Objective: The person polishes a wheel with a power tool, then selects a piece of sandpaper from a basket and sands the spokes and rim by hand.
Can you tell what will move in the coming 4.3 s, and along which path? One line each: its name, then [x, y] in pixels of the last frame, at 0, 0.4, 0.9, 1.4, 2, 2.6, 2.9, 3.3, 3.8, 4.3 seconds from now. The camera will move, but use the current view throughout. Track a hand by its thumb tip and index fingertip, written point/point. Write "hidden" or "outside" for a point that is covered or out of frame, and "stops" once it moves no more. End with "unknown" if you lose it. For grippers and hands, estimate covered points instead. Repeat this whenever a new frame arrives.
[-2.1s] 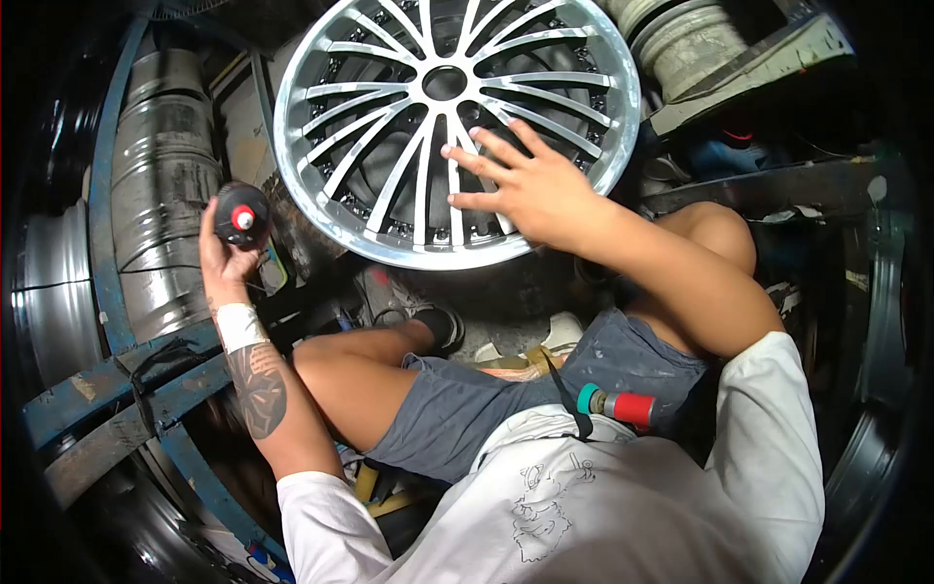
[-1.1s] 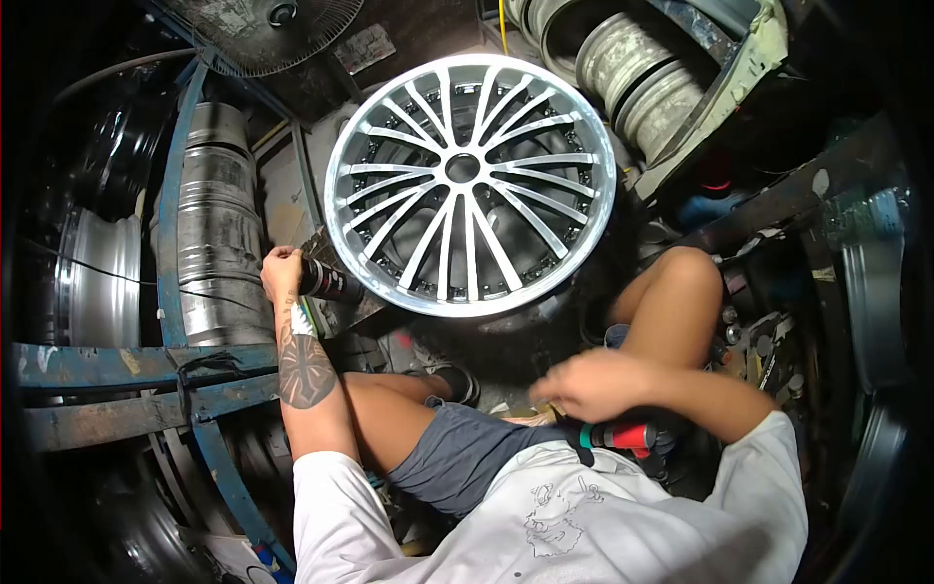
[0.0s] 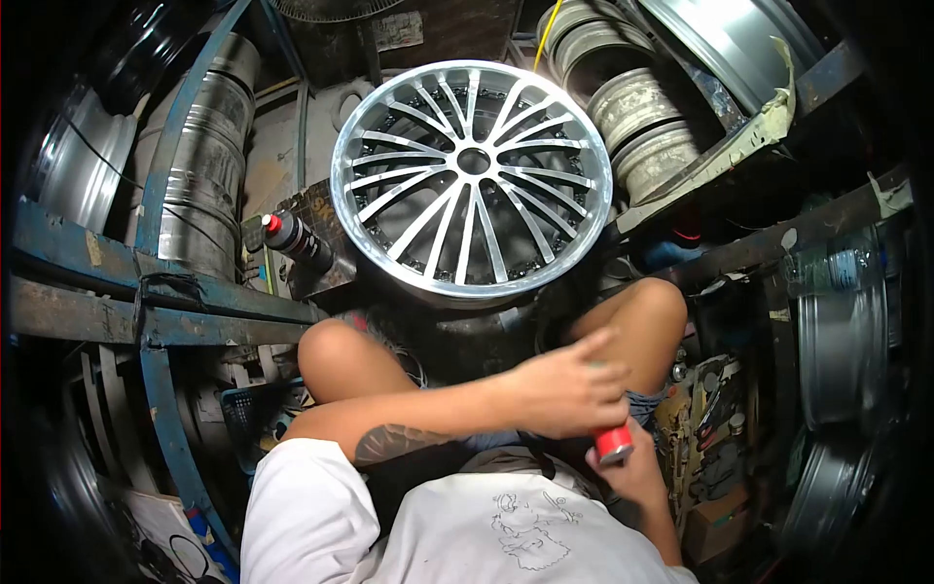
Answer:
red air polisher with teal pad: [613, 435] [529, 234] [492, 228] [554, 180] [550, 224] [536, 221] [533, 226] [553, 223] [545, 230] [537, 228]
left hand: [594, 420]/[613, 402] [545, 246]/[559, 250] [512, 226]/[512, 234] [514, 207]/[514, 208] [493, 164]/[529, 175] [519, 170]/[532, 180] [514, 169]/[532, 179] [455, 154]/[487, 155] [500, 169]/[531, 173] [519, 172]/[533, 173]
right hand: [585, 456]/[602, 426] [525, 268]/[532, 267] [478, 248]/[489, 262] [540, 197]/[527, 206] [534, 258]/[537, 243] [532, 260]/[547, 244] [529, 264]/[547, 249] [543, 255]/[554, 247] [532, 257]/[541, 244] [524, 266]/[538, 248]

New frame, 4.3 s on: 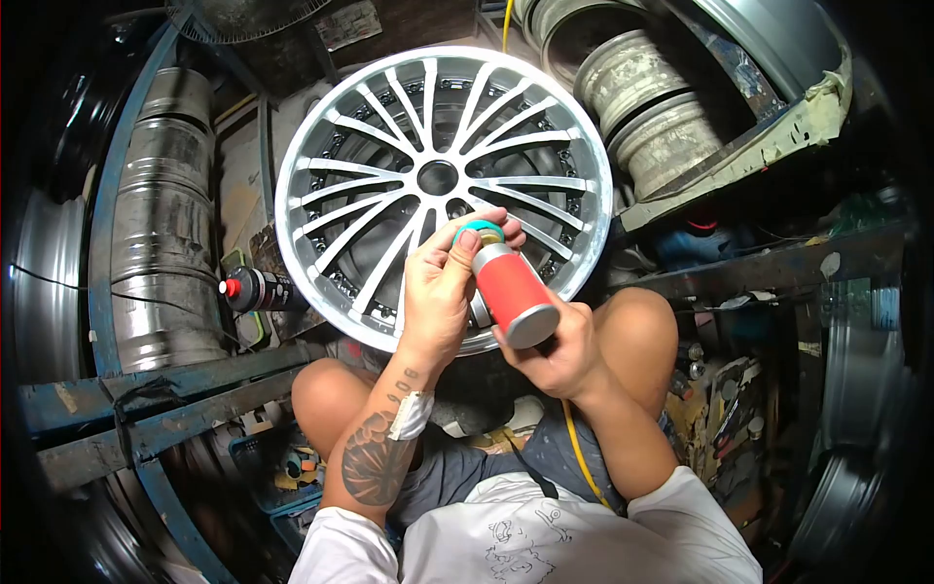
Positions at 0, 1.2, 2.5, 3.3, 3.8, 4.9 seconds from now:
red air polisher with teal pad: [509, 289] [494, 261] [445, 301] [445, 290] [454, 311] [455, 346]
left hand: [472, 226]/[498, 211] [524, 309]/[527, 288] [464, 298]/[478, 290] [461, 294]/[483, 290] [474, 316]/[501, 319] [468, 333]/[490, 320]
right hand: [494, 343]/[512, 316] [493, 303]/[496, 297] [449, 335]/[464, 322] [454, 327]/[465, 316] [464, 351]/[471, 330] [476, 363]/[474, 337]

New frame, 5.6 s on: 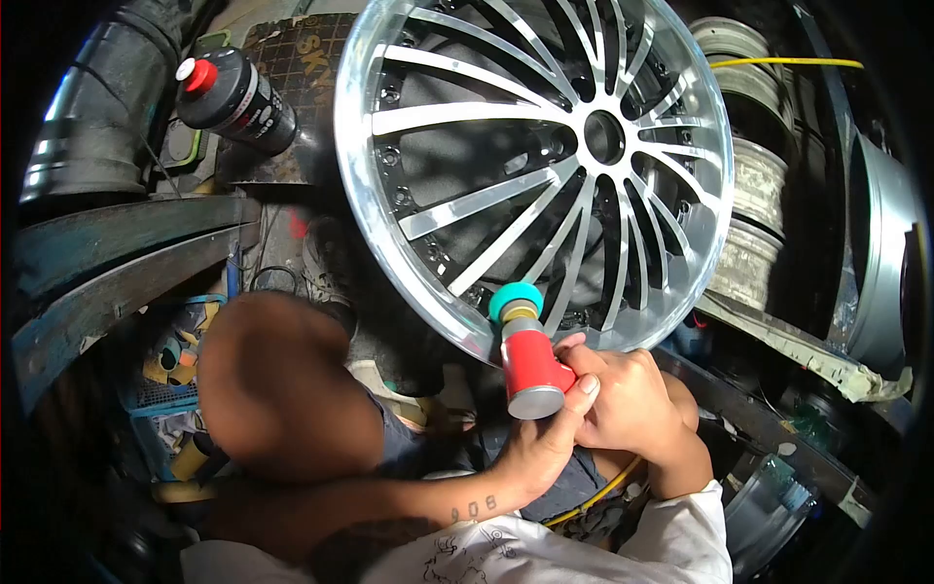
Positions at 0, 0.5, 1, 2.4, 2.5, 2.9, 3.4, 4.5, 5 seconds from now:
red air polisher with teal pad: [531, 362] [534, 356] [529, 358] [545, 351] [555, 345] [544, 349] [602, 310] [759, 350] [760, 344]
left hand: [592, 379]/[576, 344] [594, 379]/[573, 339] [594, 381]/[582, 351] [603, 374]/[591, 357] [605, 374]/[587, 358] [601, 371]/[588, 359] [624, 444]/[604, 389] unknown
right hand: [564, 400]/[567, 368] [558, 395]/[574, 369] [554, 398]/[571, 370] [568, 393]/[576, 365] [568, 393]/[580, 366] [569, 395]/[581, 367] [602, 363]/[608, 348] [720, 412]/[694, 368] [718, 408]/[697, 361]

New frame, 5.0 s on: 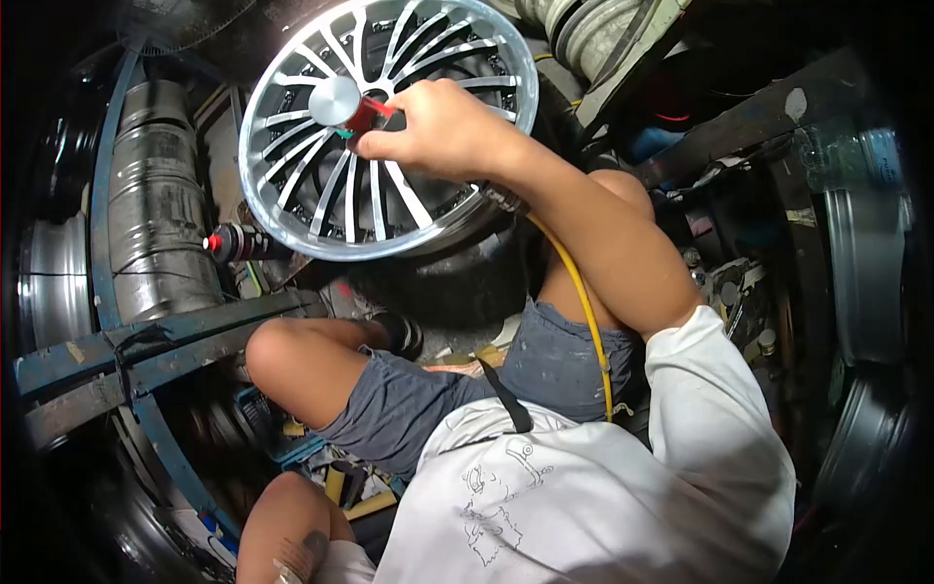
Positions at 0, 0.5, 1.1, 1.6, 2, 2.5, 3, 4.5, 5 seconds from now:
red air polisher with teal pad: [346, 109] [354, 153] [370, 169] [386, 224] [381, 230] [385, 231] [370, 177] [317, 198] [322, 238]
right hand: [362, 158]/[396, 147] [367, 194]/[414, 177] [385, 203]/[405, 192] [397, 254]/[407, 225] [398, 257]/[415, 224] [398, 252]/[410, 224] [378, 205]/[405, 197] [334, 223]/[362, 210] [357, 261]/[373, 235]

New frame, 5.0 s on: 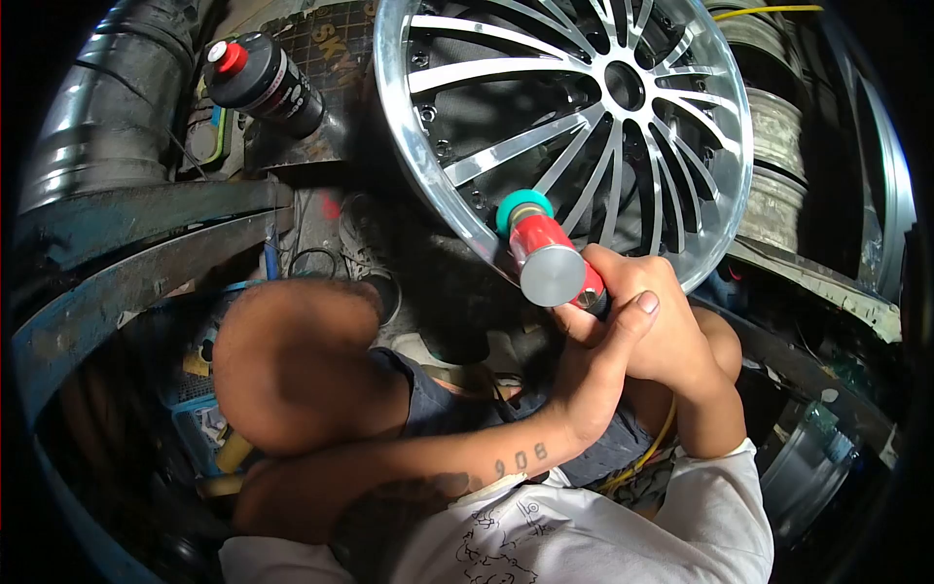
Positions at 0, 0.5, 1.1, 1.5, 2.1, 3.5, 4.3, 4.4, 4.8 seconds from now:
red air polisher with teal pad: [543, 251] [563, 238] [574, 227] [624, 205] [569, 238] [565, 562] [749, 326] [720, 321] [765, 458]
left hand: [549, 286]/[615, 268] [555, 297]/[626, 289] [584, 279]/[623, 283] [590, 264]/[630, 301] [648, 270]/[627, 254] [665, 434]/[664, 414] [709, 432]/[714, 376] [714, 433]/[717, 390] [698, 504]/[711, 481]
right hand: [556, 313]/[584, 284] [567, 297]/[605, 284] [583, 284]/[610, 280] [609, 259]/[615, 262] [588, 294]/[612, 289] [609, 549]/[581, 518] [723, 399]/[712, 348] [698, 426]/[690, 364] [571, 265]/[606, 279]

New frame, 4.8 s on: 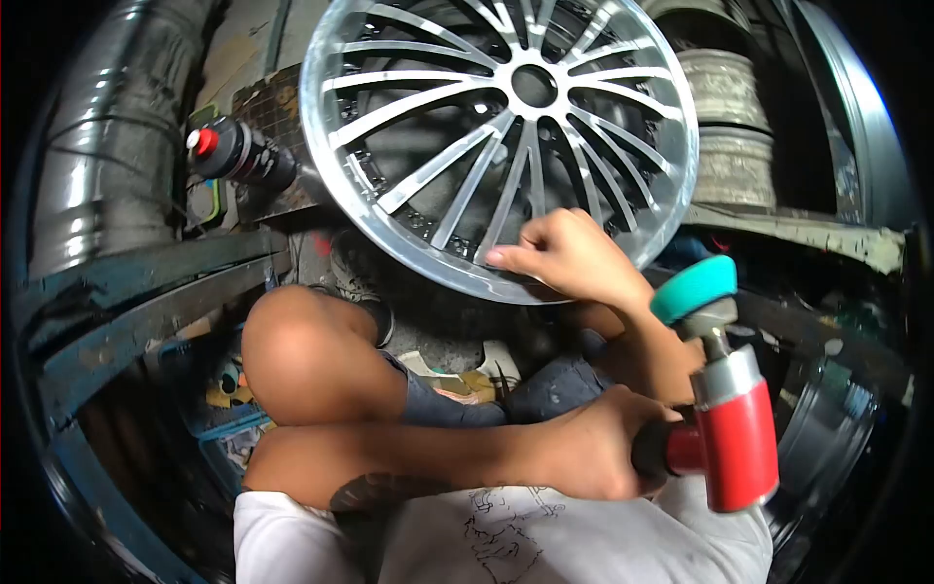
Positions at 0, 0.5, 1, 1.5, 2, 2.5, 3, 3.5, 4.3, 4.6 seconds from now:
red air polisher with teal pad: [733, 423] [724, 458] [708, 439] [678, 295] [749, 426] [688, 500] [711, 430] [713, 406] hidden hidden
left hand: [658, 478]/[671, 453] [658, 483]/[697, 441] [655, 471]/[680, 440] [669, 414]/[661, 404] [715, 379]/[713, 329] [710, 468]/[717, 431] [548, 476]/[557, 448] [504, 497]/[518, 466] [250, 406]/[244, 396] [247, 412]/[239, 393]
right hand: [495, 260]/[540, 268] [501, 255]/[528, 251] [499, 259]/[524, 248] [760, 295]/[703, 248] [725, 449]/[737, 418] [672, 523]/[702, 511] [709, 431]/[705, 426] [711, 409]/[709, 409] [679, 316]/[674, 300] [691, 323]/[685, 303]

